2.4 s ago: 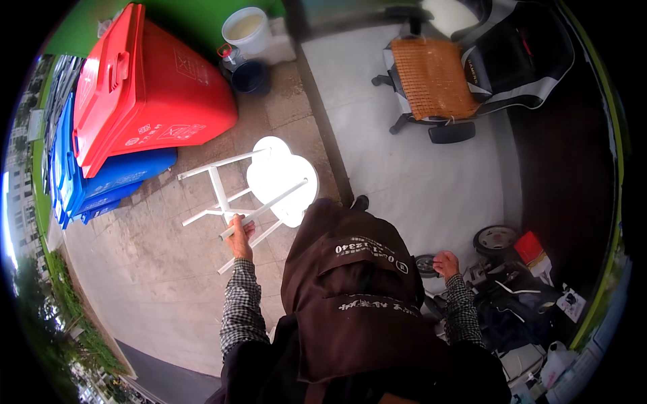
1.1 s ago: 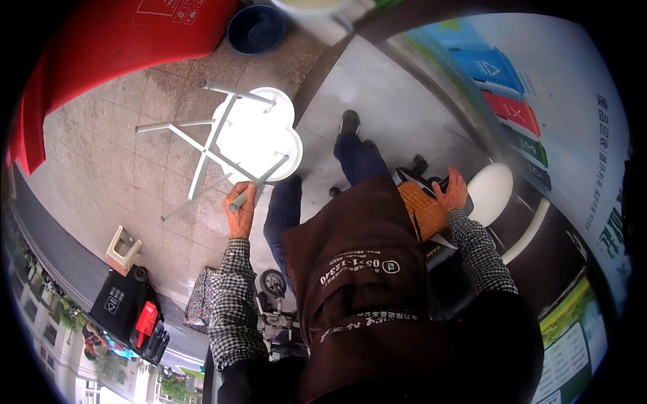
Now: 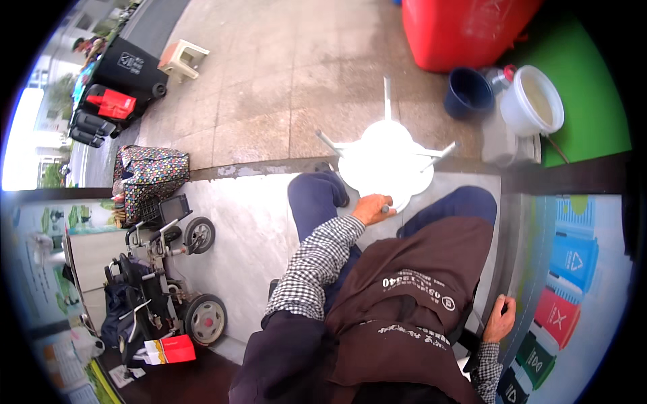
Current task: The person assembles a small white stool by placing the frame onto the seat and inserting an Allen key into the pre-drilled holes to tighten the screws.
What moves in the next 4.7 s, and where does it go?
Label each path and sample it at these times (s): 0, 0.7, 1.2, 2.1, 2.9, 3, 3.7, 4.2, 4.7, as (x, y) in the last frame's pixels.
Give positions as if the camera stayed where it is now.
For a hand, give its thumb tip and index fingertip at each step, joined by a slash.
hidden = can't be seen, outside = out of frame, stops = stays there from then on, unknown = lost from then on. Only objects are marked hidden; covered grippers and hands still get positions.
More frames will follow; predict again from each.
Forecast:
left hand: (394, 213)/(390, 206) (378, 199)/(376, 185) (356, 308)/(349, 318) (399, 279)/(397, 267) (407, 310)/(396, 312) (407, 306)/(399, 307) (321, 270)/(322, 277) (339, 271)/(308, 251) (329, 271)/(313, 256)
right hand: (502, 297)/(501, 302) (481, 212)/(479, 216) (428, 246)/(429, 240) (435, 248)/(438, 239) (434, 248)/(438, 240) (434, 248)/(438, 239) (434, 248)/(438, 239) (433, 250)/(436, 241) (423, 252)/(426, 244)

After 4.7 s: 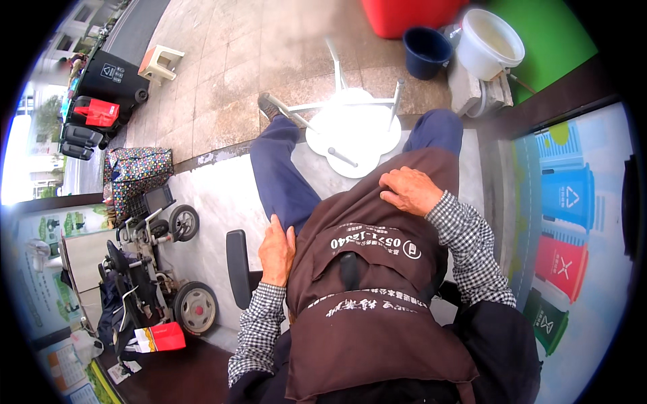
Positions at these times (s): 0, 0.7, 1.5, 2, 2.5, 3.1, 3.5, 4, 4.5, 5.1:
left hand: (291, 229)/(273, 215) (267, 236)/(273, 245) (288, 264)/(278, 258) (269, 248)/(268, 247) (278, 230)/(274, 227) (301, 308)/(307, 305) (303, 279)/(307, 281) (308, 266)/(305, 253) (309, 246)/(305, 234) (304, 244)/(298, 232)

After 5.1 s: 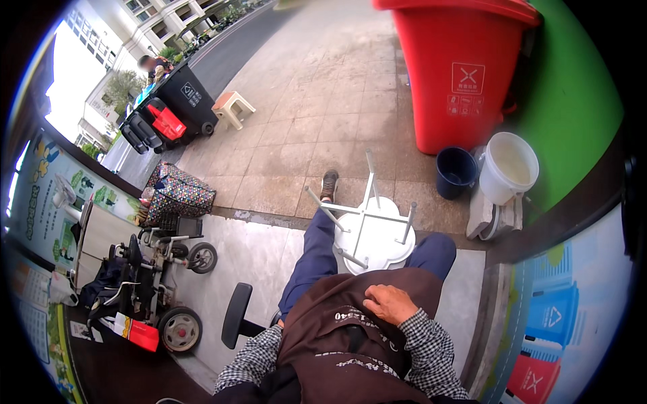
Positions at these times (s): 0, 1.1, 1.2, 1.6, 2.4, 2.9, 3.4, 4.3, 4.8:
left hand: (298, 317)/(298, 306) (298, 331)/(296, 318) (297, 333)/(296, 320) (295, 340)/(293, 326) (303, 339)/(302, 320) (286, 357)/(288, 337) (251, 320)/(257, 320) (304, 236)/(308, 229) (301, 233)/(304, 223)
right hand: (367, 302)/(370, 295) (371, 303)/(374, 297) (372, 304)/(374, 297) (373, 304)/(375, 297) (288, 315)/(285, 307) (291, 316)/(288, 311) (290, 308)/(286, 304) (371, 232)/(368, 237) (364, 234)/(365, 240)

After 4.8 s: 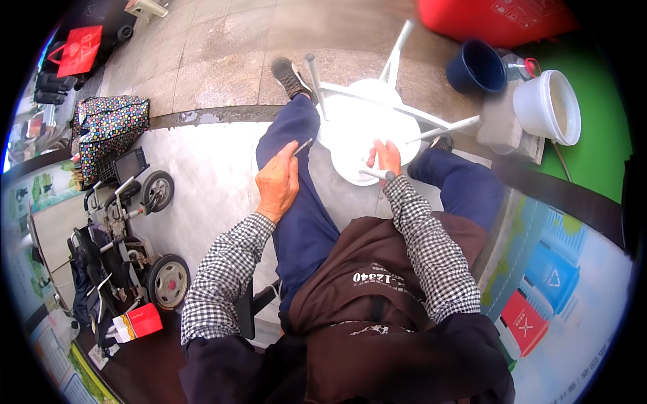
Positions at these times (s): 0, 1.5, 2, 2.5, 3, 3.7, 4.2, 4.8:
small white stool: (368, 126) (421, 182) (415, 190) (386, 195) (401, 227) (399, 205) (396, 198) (397, 197)
metal Allen key: (302, 147) (388, 210) (385, 189) (407, 218) (401, 215) (404, 217) (407, 219) (406, 223)
left hand: (291, 158)/(293, 142) (375, 207)/(376, 201) (379, 193)/(388, 176) (397, 211)/(398, 207) (396, 214)/(396, 207) (400, 220)/(404, 221) (401, 210)/(401, 210) (402, 214)/(402, 213)
right hand: (373, 138)/(372, 144) (522, 191)/(474, 177) (582, 258)/(519, 212) (545, 281)/(482, 245) (497, 306)/(457, 289) (528, 207)/(472, 210) (545, 186)/(477, 210) (536, 188)/(475, 211)

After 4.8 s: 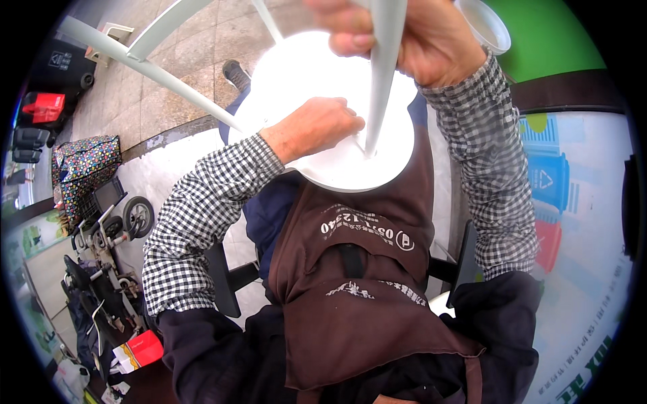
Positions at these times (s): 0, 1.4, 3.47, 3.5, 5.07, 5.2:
small white stool: (323, 89) (314, 92) (315, 70) (315, 68) (303, 66) (298, 67)
metal Allen key: (356, 134) hidden (357, 120) (357, 119) (355, 112) (356, 113)
left hand: (348, 127)/(348, 126) (342, 143)/(352, 119) (353, 109)/(364, 100) (356, 109)/(367, 100) (354, 108)/(359, 118) (360, 112)/(360, 117)
right hand: outside outside/(345, 53) (420, 1)/(352, 60) (420, 2)/(352, 62) (393, 42)/(351, 71) (393, 42)/(352, 72)

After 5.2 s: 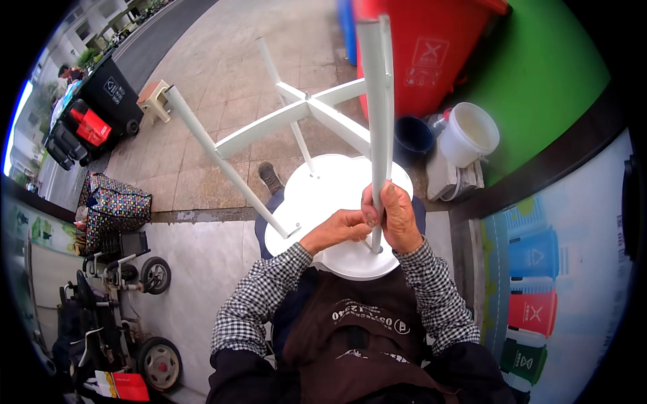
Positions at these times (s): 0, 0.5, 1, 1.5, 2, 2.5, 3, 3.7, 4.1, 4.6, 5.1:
left hand: (371, 228)/(371, 231) (376, 219)/(377, 221) (368, 226)/(365, 222) (372, 226)/(374, 233) (379, 218)/(375, 217) (370, 222)/(367, 217) (369, 226)/(372, 228) (368, 221)/(365, 219) (371, 223)/(370, 233) (376, 218)/(375, 214) (372, 211)/(372, 210)
right hand: (392, 183)/(366, 201) (398, 185)/(369, 204) (397, 185)/(367, 203) (398, 181)/(369, 203) (399, 178)/(367, 199) (396, 181)/(363, 198) (394, 181)/(362, 197) (393, 178)/(361, 196) (395, 179)/(362, 196) (395, 175)/(364, 195) (376, 184)/(370, 189)

